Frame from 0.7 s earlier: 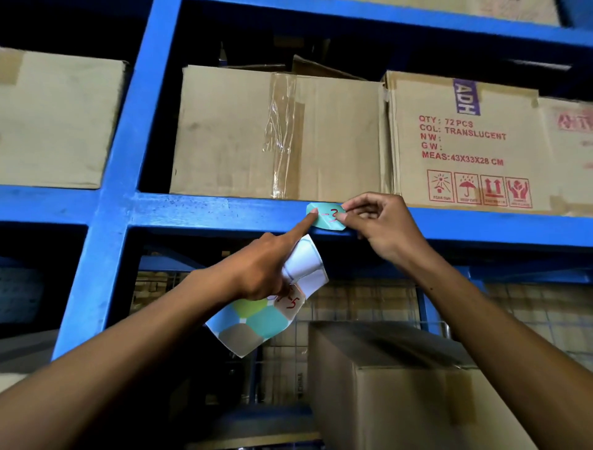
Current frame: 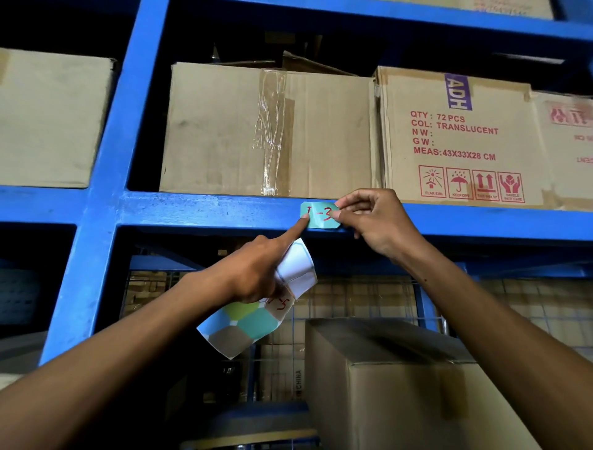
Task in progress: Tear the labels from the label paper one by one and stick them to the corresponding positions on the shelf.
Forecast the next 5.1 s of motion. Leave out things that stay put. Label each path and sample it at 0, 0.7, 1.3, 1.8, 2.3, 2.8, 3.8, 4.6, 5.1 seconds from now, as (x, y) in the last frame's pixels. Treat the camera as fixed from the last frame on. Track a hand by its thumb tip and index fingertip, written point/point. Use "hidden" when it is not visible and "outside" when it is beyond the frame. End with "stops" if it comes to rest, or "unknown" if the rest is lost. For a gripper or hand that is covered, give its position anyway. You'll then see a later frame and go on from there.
beige label marked I-5: (281, 302) (274, 306) (276, 296) (297, 300) (326, 305) outside outside outside outside
multicolored label sheet: (258, 301) (254, 304) (253, 290) (266, 306) (305, 335) outside outside outside outside
left hand: (277, 281)/(307, 206) (269, 278)/(308, 207) (279, 268)/(308, 193) (294, 288)/(295, 204) (305, 301)/(290, 266) (298, 404)/(282, 372) outside outside outside
right hand: (330, 211)/(334, 209) (329, 210)/(332, 209) (342, 218)/(330, 194) (356, 244)/(344, 206) (347, 300)/(347, 277) (357, 441)/(354, 432) outside outside outside

